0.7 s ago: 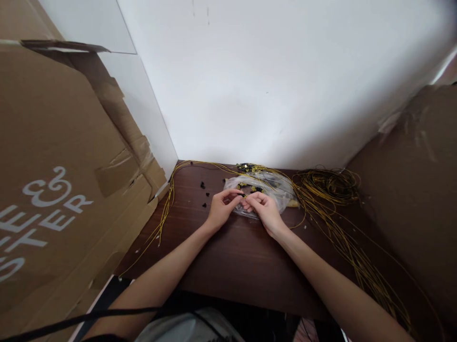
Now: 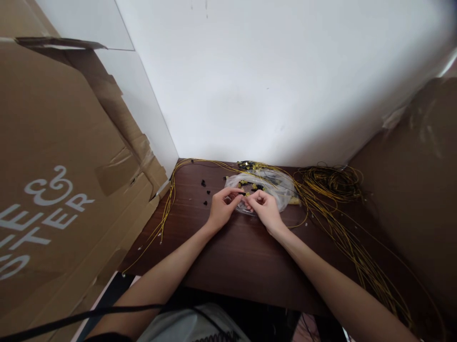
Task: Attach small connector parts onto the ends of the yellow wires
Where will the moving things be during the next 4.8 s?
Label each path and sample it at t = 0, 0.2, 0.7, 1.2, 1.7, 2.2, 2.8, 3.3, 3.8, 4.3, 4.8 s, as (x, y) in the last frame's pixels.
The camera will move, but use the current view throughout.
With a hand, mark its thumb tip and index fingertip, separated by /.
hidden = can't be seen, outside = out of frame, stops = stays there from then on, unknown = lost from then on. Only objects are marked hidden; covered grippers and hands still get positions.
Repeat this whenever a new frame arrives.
right hand: (246, 198)/(250, 202) (246, 198)/(250, 202) (250, 200)/(251, 205) (250, 199)/(251, 204) (250, 198)/(251, 203) (250, 198)/(250, 202) (249, 198)/(252, 202) (248, 198)/(251, 203) (249, 201)/(252, 204) (247, 197)/(248, 198) (247, 198)/(256, 194)

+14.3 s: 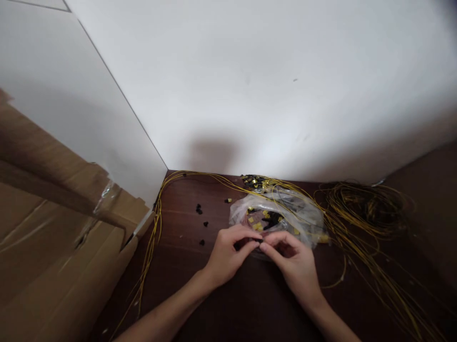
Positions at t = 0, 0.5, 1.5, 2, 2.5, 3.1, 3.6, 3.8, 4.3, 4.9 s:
small black and yellow connector: (259, 242) (258, 236) (261, 237) (259, 233) (260, 236) (261, 234) (261, 234) (261, 235) (258, 235) (257, 235)
left hand: (258, 243)/(265, 240) (256, 238)/(260, 232) (258, 244)/(265, 241) (255, 235)/(258, 231) (258, 239)/(263, 238) (256, 237)/(259, 232) (258, 239)/(261, 233) (259, 241)/(262, 235) (255, 240)/(258, 237) (257, 240)/(257, 237)
right hand: (263, 245)/(266, 245) (260, 241)/(261, 238) (262, 239)/(266, 235) (262, 239)/(262, 238) (263, 242)/(264, 246) (265, 241)/(263, 240) (266, 239)/(265, 243) (266, 241)/(264, 241) (264, 243)/(264, 244) (267, 241)/(267, 241)

